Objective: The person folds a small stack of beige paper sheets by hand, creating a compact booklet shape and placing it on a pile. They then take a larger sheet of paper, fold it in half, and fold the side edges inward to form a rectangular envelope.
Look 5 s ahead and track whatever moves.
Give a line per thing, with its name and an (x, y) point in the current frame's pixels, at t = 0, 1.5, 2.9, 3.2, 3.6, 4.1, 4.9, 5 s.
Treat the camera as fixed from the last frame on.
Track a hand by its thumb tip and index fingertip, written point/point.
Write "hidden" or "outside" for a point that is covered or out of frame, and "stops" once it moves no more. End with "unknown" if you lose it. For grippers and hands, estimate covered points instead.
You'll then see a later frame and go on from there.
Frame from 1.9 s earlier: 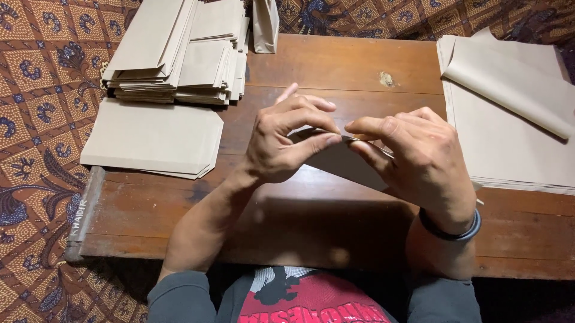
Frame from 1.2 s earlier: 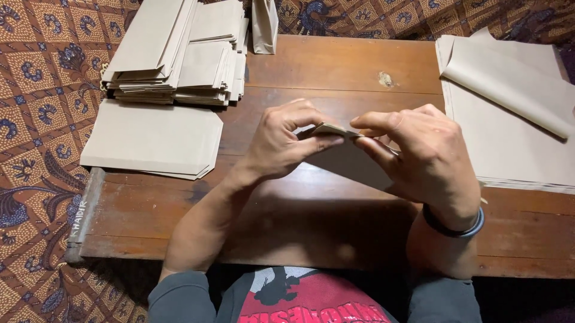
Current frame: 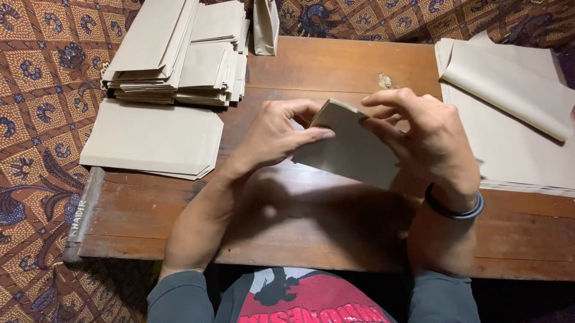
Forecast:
narrow folded beige paper bag: (368, 153) (340, 133) (338, 151) (346, 138) (349, 144) (346, 145) stops
left hand: (333, 134)/(332, 121) (314, 125)/(302, 88) (303, 121)/(322, 113) (314, 122)/(324, 116) (319, 126)/(324, 115) (319, 131)/(318, 124) (325, 138)/(328, 137) (329, 143)/(329, 137)
right hand: (364, 123)/(368, 104) (375, 122)/(398, 102) (372, 120)/(378, 112) (385, 110)/(370, 115) (372, 119)/(369, 116) (371, 120)/(365, 122) (345, 147)/(350, 134) (355, 140)/(353, 131)

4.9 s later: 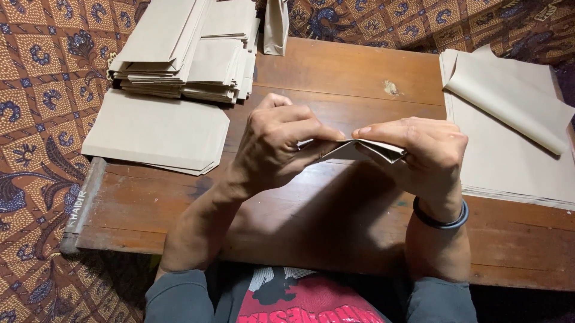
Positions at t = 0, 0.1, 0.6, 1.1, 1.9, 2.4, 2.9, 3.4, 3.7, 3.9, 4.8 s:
narrow folded beige paper bag: (355, 150) (358, 150) (376, 136) (350, 145) (340, 154) (340, 157) (340, 162) (363, 167) (366, 142) (363, 124) (377, 108)
left hand: (339, 139)/(342, 138) (342, 144)/(343, 138) (358, 178)/(348, 100) (333, 124)/(331, 107) (346, 124)/(343, 105) (342, 127)/(338, 110) (339, 124)/(340, 110) (342, 128)/(345, 122) (321, 107)/(321, 106) (298, 84)/(299, 85) (291, 106)/(307, 74)
right hand: (359, 148)/(364, 136) (369, 142)/(367, 133) (388, 122)/(405, 110) (384, 127)/(390, 118) (371, 124)/(371, 115) (371, 124)/(370, 116) (364, 125)/(362, 117) (365, 127)/(359, 121) (386, 120)/(390, 114) (399, 116)/(401, 114) (418, 100)/(414, 93)

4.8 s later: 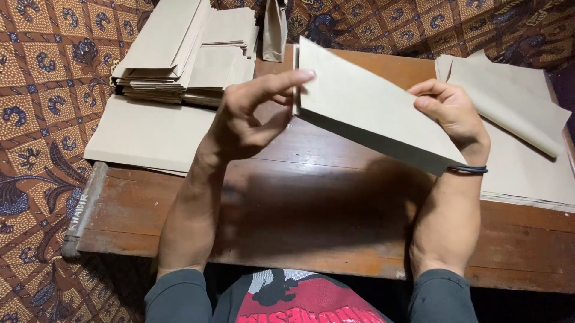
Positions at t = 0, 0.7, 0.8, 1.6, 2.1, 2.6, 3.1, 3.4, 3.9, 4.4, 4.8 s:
narrow folded beige paper bag: (373, 109) hidden (203, 32) (137, 21) (152, 21) (155, 23) (162, 22) stops
left hand: (289, 108)/(304, 76) (158, 47)/(115, 33) outside (126, 49)/(131, 49) (150, 60)/(149, 56) (161, 72)/(157, 61) (161, 63)/(153, 48) outside (204, 31)/(197, 12) (208, 44)/(202, 26) (184, 13)/(184, 4)
right hand: (414, 102)/(410, 95) (381, 97)/(377, 91) (379, 95)/(378, 93) (376, 97)/(376, 95) (375, 98)/(374, 94) (373, 99)/(373, 95) (371, 99)/(372, 96) (369, 101)/(371, 97) (366, 101)/(369, 98) stops

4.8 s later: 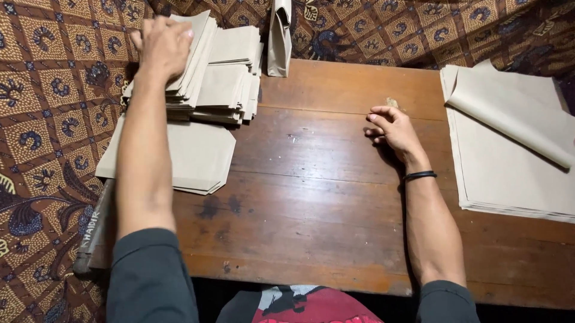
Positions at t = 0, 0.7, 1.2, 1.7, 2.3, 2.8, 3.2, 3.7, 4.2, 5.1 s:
flat beige paper envelope with angled corners: (178, 154) (178, 154) (197, 160) (343, 116) (339, 167) (329, 134) (317, 129) (310, 132) (318, 131) (319, 133)
left hand: (191, 34)/(190, 25) (225, 189)/(218, 160) (241, 166)/(241, 160) (262, 102)/(272, 86) (296, 172)/(296, 153) (301, 176)/(306, 171) (296, 175)/(298, 157) (306, 174)/(304, 167) (305, 174)/(307, 170) (312, 192)/(311, 172)
right hand: (370, 115)/(372, 111) (367, 115)/(371, 110) (368, 114)/(370, 102) (389, 132)/(392, 125) (326, 150)/(326, 134) (326, 156)/(314, 153) (312, 167)/(314, 156) (327, 176)/(329, 167) (333, 176)/(328, 173) (328, 188)/(319, 171)

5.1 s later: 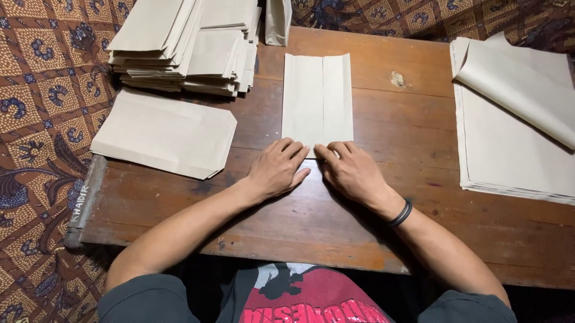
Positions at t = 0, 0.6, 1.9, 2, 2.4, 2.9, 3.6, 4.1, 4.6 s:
flat beige paper envelope with angled corners: (317, 106) (317, 106) (322, 110) (322, 110) (322, 110) (323, 109) (332, 124) (348, 132) (348, 136)
left hand: (310, 170)/(308, 149) (298, 171)/(297, 150) (314, 178)/(320, 154) (315, 178)/(321, 152) (320, 179)/(329, 153) (319, 180)/(321, 153) (308, 183)/(309, 165) (299, 166)/(295, 159) (297, 162)/(294, 158)
right hand: (325, 165)/(317, 148) (340, 166)/(332, 151) (337, 172)/(324, 155) (337, 172)/(325, 154) (342, 171)/(332, 157) (347, 166)/(344, 159) (322, 184)/(321, 170) (322, 176)/(323, 167) (327, 170)/(331, 167)

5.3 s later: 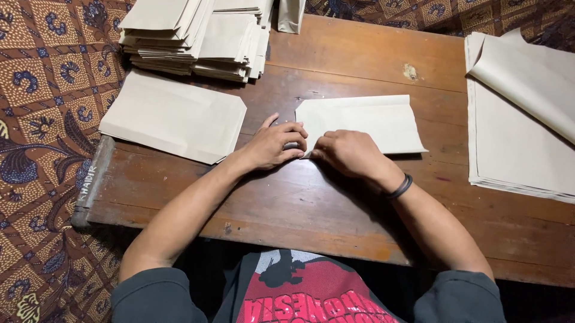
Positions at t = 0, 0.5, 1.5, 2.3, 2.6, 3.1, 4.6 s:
flat beige paper envelope with angled corners: (359, 127) (359, 124) (360, 124) (359, 126) (359, 127) (346, 114) (341, 106)
left hand: (304, 155)/(302, 151) (307, 157)/(300, 152) (308, 157)/(309, 153) (322, 176)/(320, 148) (321, 179)/(319, 148) (311, 168)/(307, 135) (306, 155)/(306, 131)
right hand: (315, 154)/(322, 152) (314, 153)/(325, 151) (323, 157)/(336, 153) (343, 154)/(354, 152) (347, 155)/(358, 152) (383, 152)/(387, 150) (363, 160)/(367, 137)

